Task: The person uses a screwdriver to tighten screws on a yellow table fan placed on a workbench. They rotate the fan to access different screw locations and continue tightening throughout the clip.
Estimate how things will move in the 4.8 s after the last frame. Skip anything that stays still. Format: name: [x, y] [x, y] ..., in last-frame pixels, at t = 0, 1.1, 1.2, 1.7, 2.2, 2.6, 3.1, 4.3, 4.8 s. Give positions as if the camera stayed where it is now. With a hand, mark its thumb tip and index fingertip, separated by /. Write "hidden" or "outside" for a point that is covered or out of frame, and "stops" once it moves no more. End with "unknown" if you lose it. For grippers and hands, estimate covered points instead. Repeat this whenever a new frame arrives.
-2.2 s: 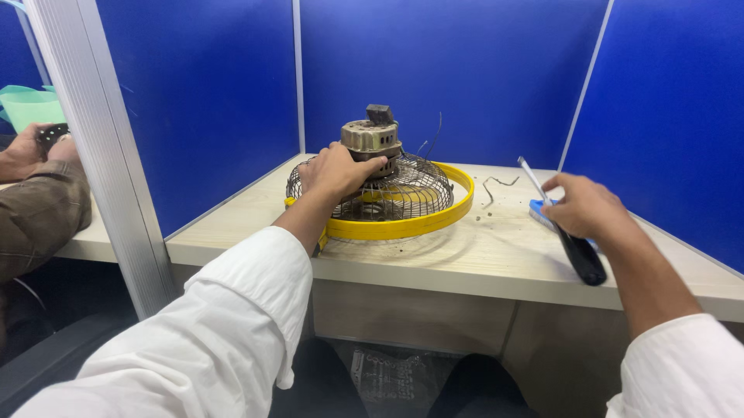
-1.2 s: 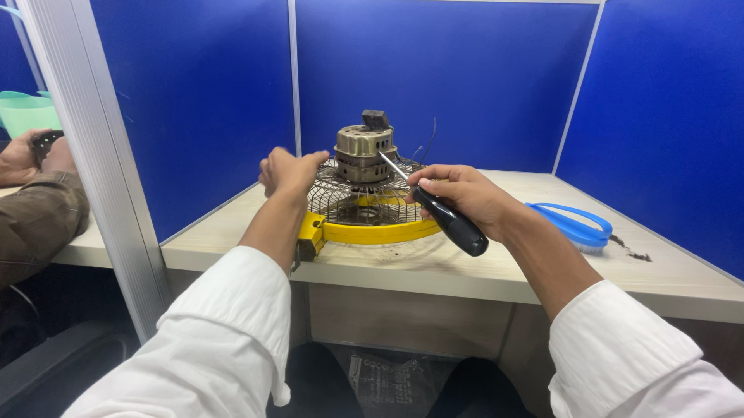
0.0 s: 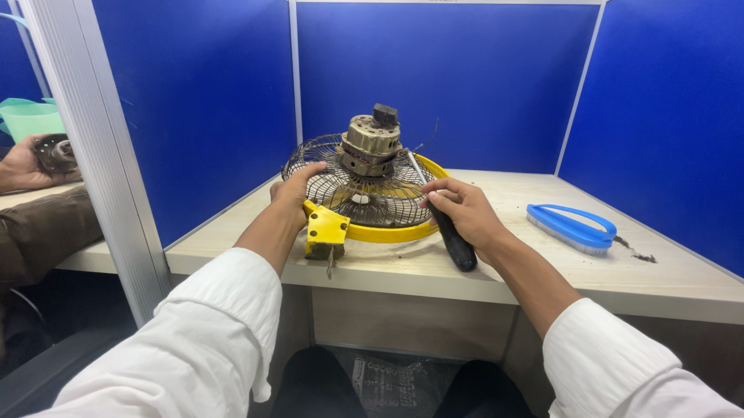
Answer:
yellow table fan: [365, 182] [360, 180] [361, 180] [362, 181] [388, 154] [394, 153] [446, 138] [418, 132] [405, 131]
black-handled screwdriver: [444, 221] [514, 237] stops
left hand: [325, 165]/[294, 184] [318, 169]/[304, 201] [317, 169]/[303, 203] [330, 175]/[313, 205] [366, 152]/[343, 133] [362, 171]/[337, 126] [380, 194]/[369, 99] [375, 174]/[366, 160] [367, 172]/[359, 173]
right hand: [431, 196]/[423, 192] [438, 206]/[443, 206] [439, 203]/[445, 205] [429, 198]/[427, 212] [425, 203]/[435, 228] [411, 215]/[439, 240] [411, 222]/[439, 224] [400, 215]/[420, 181] [414, 226]/[432, 195]

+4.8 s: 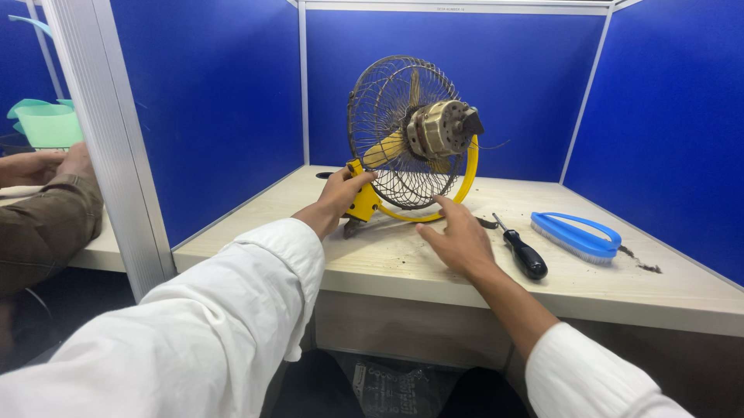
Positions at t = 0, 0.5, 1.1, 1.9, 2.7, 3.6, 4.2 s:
black-handled screwdriver: [515, 243] [521, 242] [443, 235] [410, 202] [414, 191] [413, 183] [410, 198]
left hand: [375, 175]/[367, 177] [374, 176]/[371, 180] [377, 177]/[376, 177] [356, 165]/[365, 173] [349, 162]/[368, 179] stops
right hand: [420, 228]/[438, 199] [521, 263]/[531, 238] [468, 250]/[465, 231] [427, 214]/[430, 193] [430, 162]/[433, 176] [417, 151]/[439, 146] [420, 191]/[422, 183]

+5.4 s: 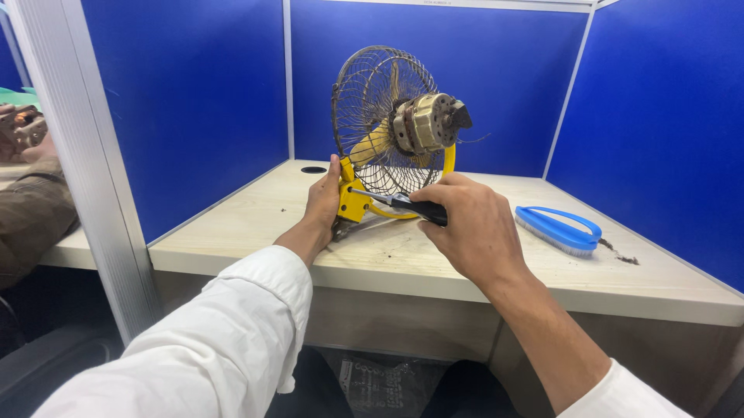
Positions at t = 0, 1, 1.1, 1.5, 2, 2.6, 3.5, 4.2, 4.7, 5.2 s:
black-handled screwdriver: [402, 203] [408, 189] [404, 189] [397, 185] [406, 192] [409, 196] [401, 187] [400, 195] [404, 188] [413, 192]
right hand: [420, 223]/[415, 198] [431, 168]/[441, 178] [418, 178]/[434, 180] [395, 166]/[428, 173] [426, 180]/[435, 185] [429, 168]/[438, 197] [401, 197]/[422, 169] [416, 216]/[415, 192] [420, 179]/[429, 169] [424, 190]/[427, 175]

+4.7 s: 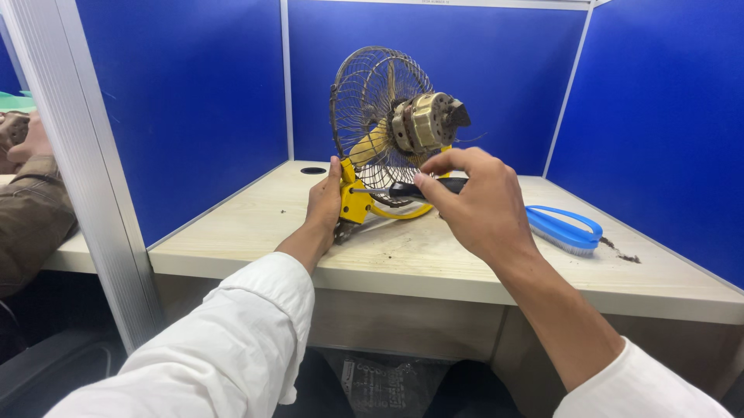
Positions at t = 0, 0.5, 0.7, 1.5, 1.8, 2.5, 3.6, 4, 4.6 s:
yellow table fan: [389, 131] [379, 136] [372, 140] [371, 140] [371, 136] [374, 139] [378, 135] [381, 133] [372, 139]
black-handled screwdriver: [402, 189] [412, 193] [404, 193] [392, 201] [385, 198] [388, 201] [388, 183] [388, 199] [389, 202]
left hand: [335, 158]/[357, 181] [327, 158]/[350, 180] [321, 157]/[345, 177] [320, 157]/[344, 177] [324, 156]/[346, 174] stops
right hand: [418, 180]/[427, 169] [423, 191]/[426, 176] [416, 192]/[422, 178] [402, 203]/[409, 190] [392, 213]/[380, 186] [403, 181]/[418, 191] [411, 153]/[417, 146] [411, 212]/[415, 169] [407, 206]/[411, 186]

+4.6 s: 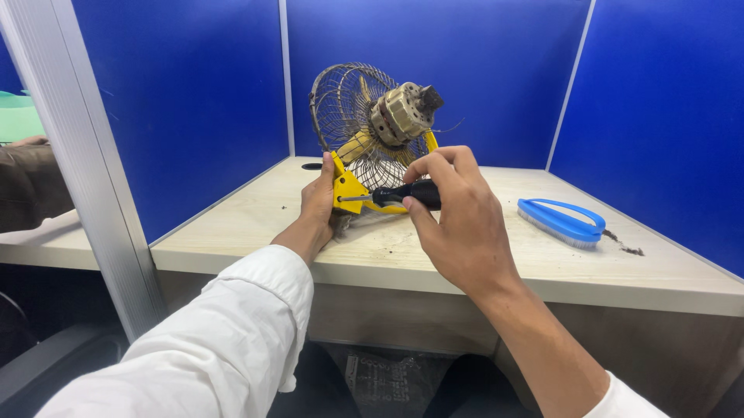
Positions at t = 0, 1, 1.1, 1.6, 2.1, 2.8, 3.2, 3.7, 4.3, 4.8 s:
black-handled screwdriver: [389, 196] [384, 187] [387, 187] [385, 183] [392, 191] [393, 183] [400, 188] [398, 184] [404, 190] [409, 196]
right hand: [407, 200]/[411, 180] [407, 194]/[404, 154] [385, 179]/[412, 156] [424, 195]/[405, 156] [403, 164]/[425, 144] [428, 188]/[428, 151] [425, 168]/[432, 165] [425, 164]/[435, 164] [434, 167]/[439, 168] [443, 178]/[447, 177]

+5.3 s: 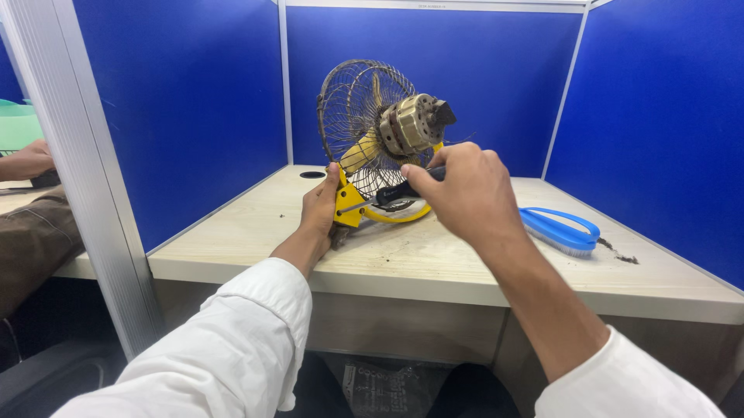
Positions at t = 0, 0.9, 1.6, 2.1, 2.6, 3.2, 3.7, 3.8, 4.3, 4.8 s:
yellow table fan: [381, 138] [369, 143] stops
black-handled screwdriver: [393, 193] [380, 186] [381, 186] [386, 185] [401, 188] [395, 190] [406, 194] [406, 195] [385, 188] [374, 191]
right hand: [404, 168]/[428, 175] [409, 188]/[385, 155] [398, 189]/[405, 151] [413, 174]/[419, 148] [434, 182]/[440, 170] [427, 184]/[432, 175] [438, 170]/[451, 170] [437, 171]/[451, 171] [408, 184]/[415, 171] [377, 173]/[399, 159]

